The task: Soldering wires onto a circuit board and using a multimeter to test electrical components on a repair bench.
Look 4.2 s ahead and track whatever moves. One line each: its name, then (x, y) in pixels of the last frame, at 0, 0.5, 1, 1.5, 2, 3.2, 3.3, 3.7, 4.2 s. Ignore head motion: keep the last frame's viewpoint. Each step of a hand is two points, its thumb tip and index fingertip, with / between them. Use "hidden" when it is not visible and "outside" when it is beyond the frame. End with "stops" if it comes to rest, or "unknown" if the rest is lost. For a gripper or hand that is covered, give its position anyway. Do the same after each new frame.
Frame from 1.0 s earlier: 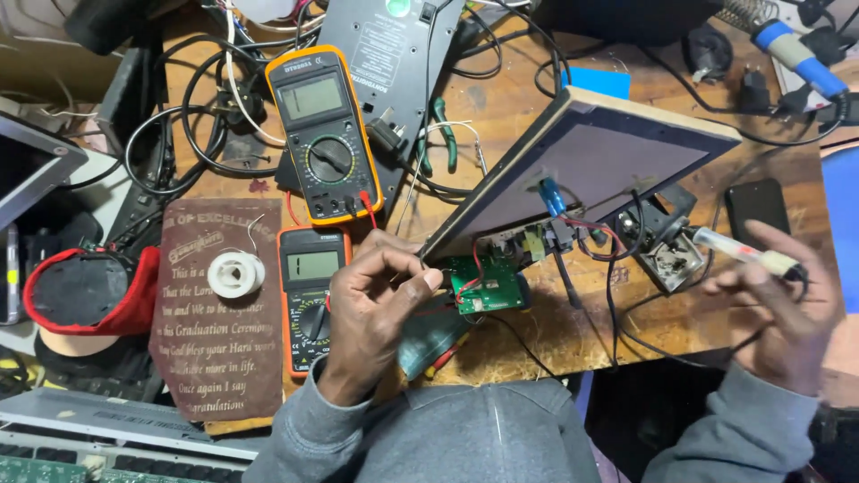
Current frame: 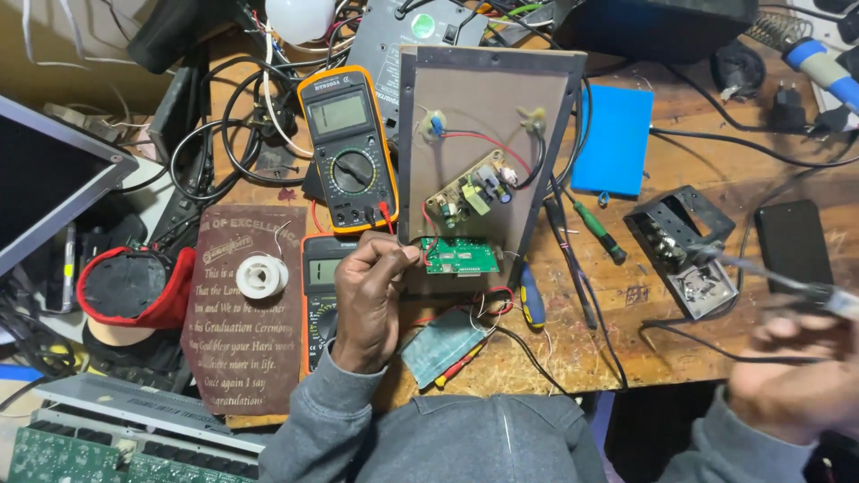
soldering iron with clear handle: (803, 290) (571, 221) (553, 227) (550, 228) (546, 230) (552, 243) (551, 242) (576, 239) (601, 248)
right hand: (858, 322)/(827, 319) (597, 206)/(577, 202) (564, 227)/(549, 212) (562, 233)/(546, 215) (557, 234)/(542, 217) (553, 260)/(531, 239) (553, 257)/(531, 235) (594, 252)/(570, 229) (621, 264)/(602, 244)

